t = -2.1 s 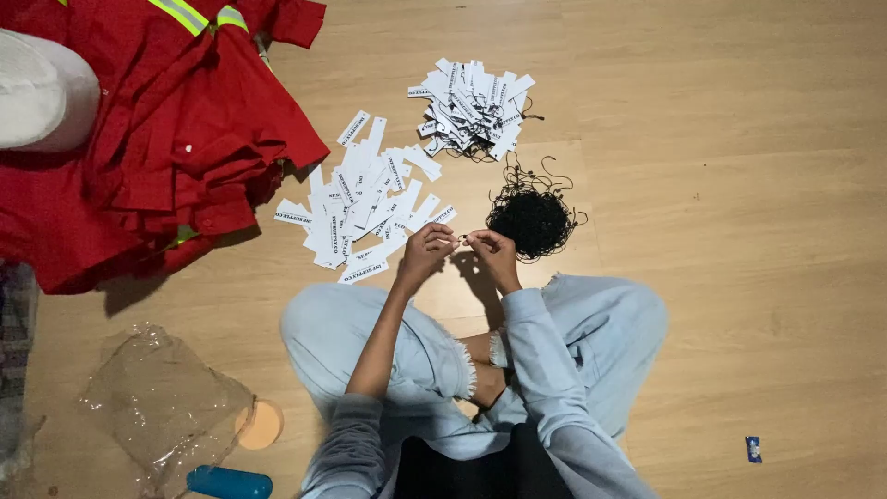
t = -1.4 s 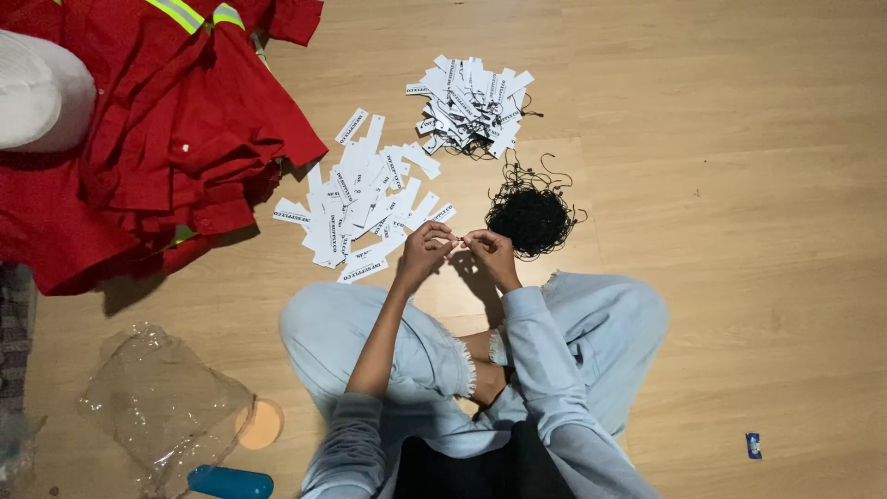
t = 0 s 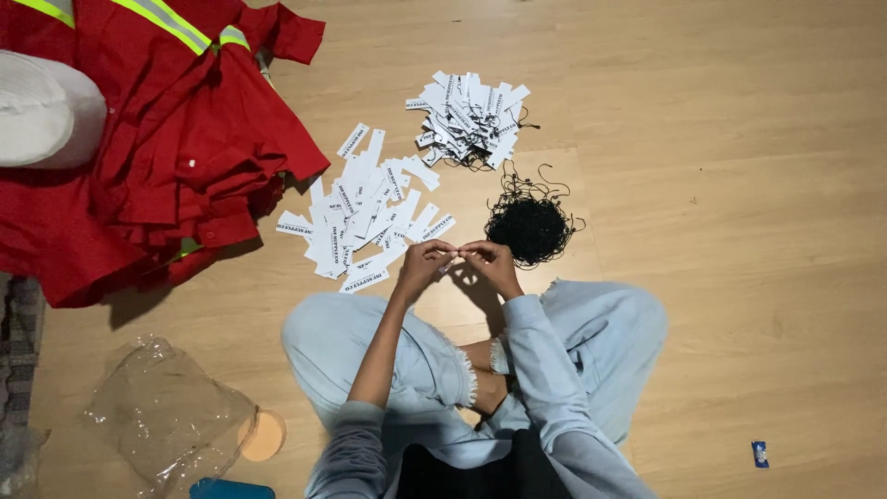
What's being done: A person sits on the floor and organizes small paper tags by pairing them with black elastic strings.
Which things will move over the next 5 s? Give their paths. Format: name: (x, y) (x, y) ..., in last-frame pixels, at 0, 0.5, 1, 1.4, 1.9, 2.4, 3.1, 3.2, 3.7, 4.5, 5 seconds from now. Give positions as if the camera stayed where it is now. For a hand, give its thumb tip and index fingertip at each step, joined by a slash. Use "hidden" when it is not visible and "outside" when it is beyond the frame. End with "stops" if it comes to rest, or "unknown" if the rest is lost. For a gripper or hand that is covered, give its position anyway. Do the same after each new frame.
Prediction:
white paper tag with black string: (449, 265) (459, 257) (452, 256) (448, 98) hidden hidden hidden hidden hidden hidden hidden
black elastic string: hidden hidden hidden hidden hidden hidden hidden hidden (497, 255) (477, 257) (469, 255)
left hand: (457, 255)/(455, 248) (463, 259)/(458, 254) (455, 246)/(446, 236) (454, 244)/(445, 234) (520, 318)/(518, 327) (546, 345)/(544, 342) (554, 399)/(566, 405) (527, 378)/(535, 378) (481, 269)/(483, 255) (474, 258)/(475, 252) (466, 256)/(467, 254)
right hand: (461, 254)/(461, 246) (464, 259)/(460, 249) (464, 233)/(461, 227) (471, 93)/(476, 89) (483, 162)/(486, 158) (514, 193)/(511, 193) (511, 187)/(513, 187) (512, 196)/(517, 197) (504, 248)/(503, 242) (478, 257)/(474, 242) (483, 262)/(476, 249)

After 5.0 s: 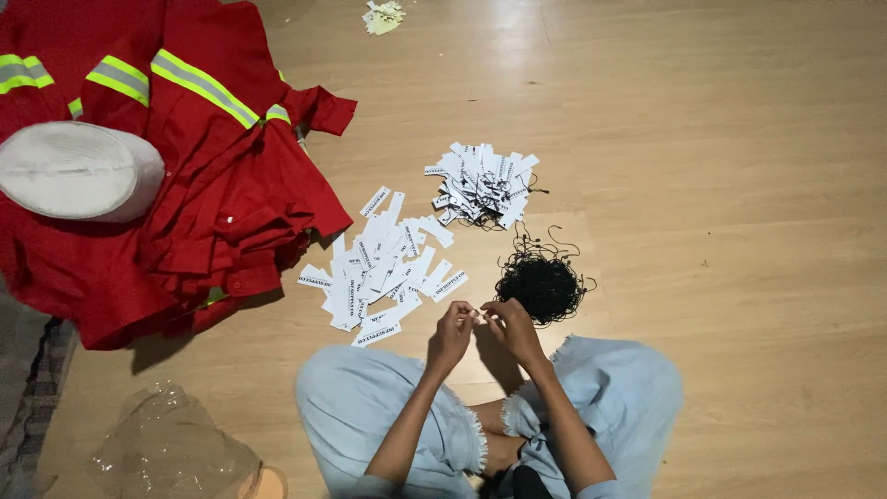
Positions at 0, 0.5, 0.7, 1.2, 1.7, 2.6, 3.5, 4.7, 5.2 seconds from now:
black elastic string: (475, 313) (473, 302) (471, 297) (482, 291) (528, 292) (508, 311) (509, 313) (480, 321) (477, 321)
white paper tag: hidden hidden hidden hidden hidden hidden (351, 286) (461, 326) (467, 333)
left hand: (472, 314)/(473, 312) (430, 295)/(431, 291) (421, 295)/(421, 292) (430, 296)/(428, 295) (434, 310)/(432, 294) (387, 318)/(377, 298) (363, 312)/(361, 306) (466, 321)/(470, 321) (466, 321)/(468, 318)
right hand: (489, 320)/(483, 308) (509, 317)/(502, 310) (514, 311)/(507, 304) (528, 290)/(525, 283) (529, 289)/(532, 283) (506, 305)/(506, 300) (510, 307)/(507, 301) (478, 319)/(476, 315) (476, 321)/(475, 316)

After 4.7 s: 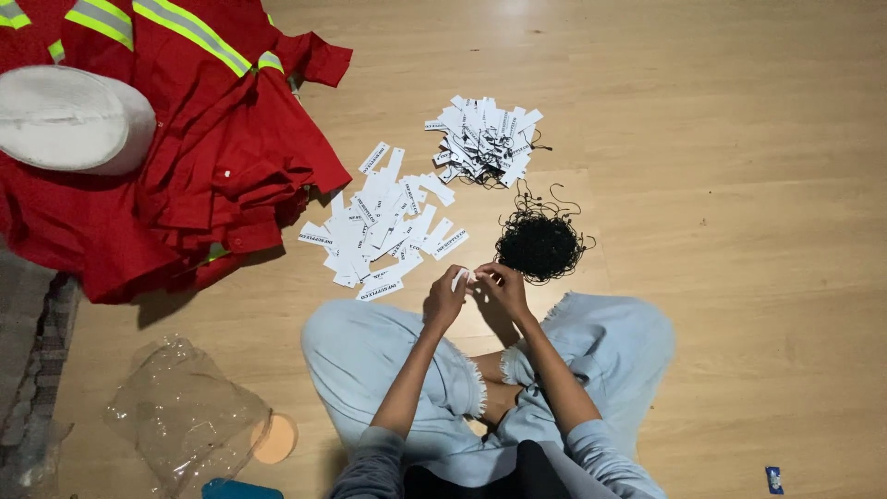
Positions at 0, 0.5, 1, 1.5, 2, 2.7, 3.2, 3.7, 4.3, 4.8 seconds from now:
black elastic string: (478, 274) (475, 275) (479, 273) (477, 273) (471, 277) (467, 255) (465, 257) (464, 259) (471, 264) (483, 269)
white paper tag: (460, 279) (465, 287) (471, 295) (473, 291) (465, 280) (425, 262) (417, 267) (417, 268) (434, 269) (471, 281)
left hand: (465, 274)/(469, 274) (464, 274)/(466, 272) (474, 277)/(473, 274) (468, 276)/(473, 273) (467, 277)/(469, 274) (427, 259)/(428, 260) (416, 259)/(415, 258) (421, 257)/(420, 257) (448, 258)/(446, 253) (475, 272)/(471, 266)
right hand: (476, 273)/(474, 269) (474, 274)/(474, 269) (477, 273)/(478, 270) (478, 275)/(478, 271) (478, 278)/(474, 271) (506, 258)/(503, 254) (503, 256)/(504, 251) (501, 257)/(505, 249) (501, 257)/(504, 249) (489, 265)/(489, 256)

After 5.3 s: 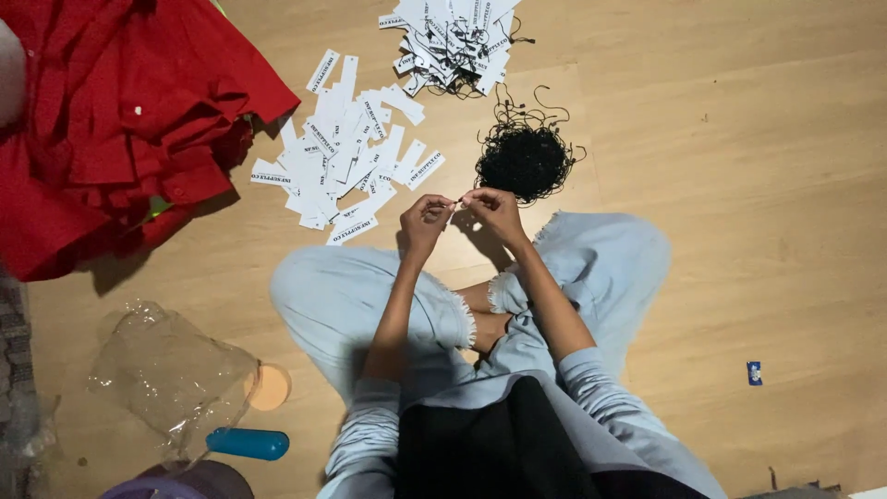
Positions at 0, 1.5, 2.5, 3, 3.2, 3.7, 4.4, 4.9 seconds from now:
black elastic string: (456, 202) (455, 204) (463, 64) hidden hidden hidden hidden hidden
white paper tag: (446, 215) (436, 215) (451, 94) hidden hidden hidden hidden hidden
white paper tag: hidden hidden hidden hidden hidden (363, 156) (396, 188) (406, 204)
left hand: (454, 207)/(449, 203) (457, 212)/(447, 199) (442, 188)/(431, 183) (439, 179)/(429, 172) (434, 176)/(427, 172) (401, 176)/(396, 174) (387, 180)/(388, 178) (396, 184)/(410, 196)
right hand: (462, 201)/(463, 196) (462, 205)/(457, 198) (465, 50)/(464, 47) (437, 111)/(440, 91) (395, 149)/(386, 127) (361, 184)/(355, 174) (406, 202)/(407, 203) (508, 164)/(520, 159)

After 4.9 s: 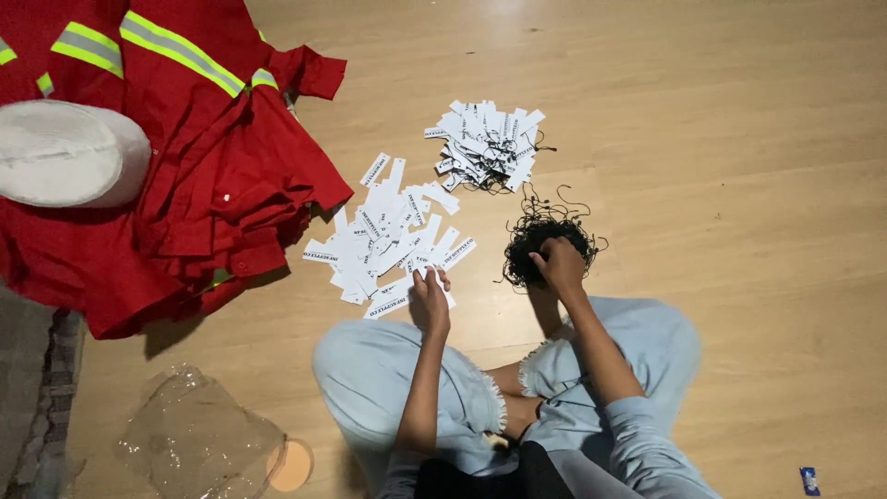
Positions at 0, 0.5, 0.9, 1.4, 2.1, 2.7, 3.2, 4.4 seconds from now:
white paper tag: (439, 287) (451, 288) (445, 281) (470, 282) (450, 281) (452, 282) (454, 281) (468, 279)
black elastic string: hidden hidden hidden (486, 271) (488, 262) (498, 256) (548, 233) (487, 276)
left hand: (431, 269)/(443, 280) (439, 267)/(455, 268) (447, 266)/(457, 275) (483, 282)/(485, 263) (462, 273)/(466, 273) (466, 273)/(468, 277) (475, 275)/(467, 274) (474, 276)/(473, 280)
right hand: (531, 254)/(542, 251) (539, 241)/(544, 239) (539, 239)/(541, 239) (489, 276)/(486, 272) (511, 260)/(509, 256) (535, 232)/(537, 225) (554, 224)/(553, 220) (489, 276)/(488, 273)

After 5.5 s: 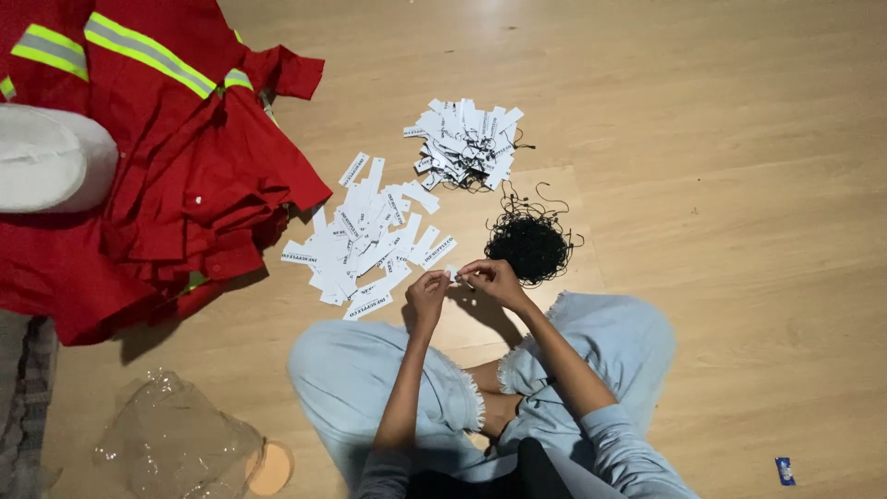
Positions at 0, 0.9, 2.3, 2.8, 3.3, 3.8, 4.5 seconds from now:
white paper tag: (449, 274) (453, 278) (450, 289) (449, 289) (450, 287) (454, 295) (455, 294)
left hand: (448, 272)/(447, 273) (454, 283)/(454, 271) (442, 273)/(442, 275) (454, 299)/(449, 280) (459, 289)/(454, 282) (455, 278)/(456, 271) (461, 277)/(461, 266)
right hand: (463, 280)/(459, 273) (464, 276)/(463, 273) (465, 283)/(464, 279) (482, 270)/(479, 267) (477, 271)/(473, 265) (468, 277)/(464, 271) (472, 281)/(470, 277)

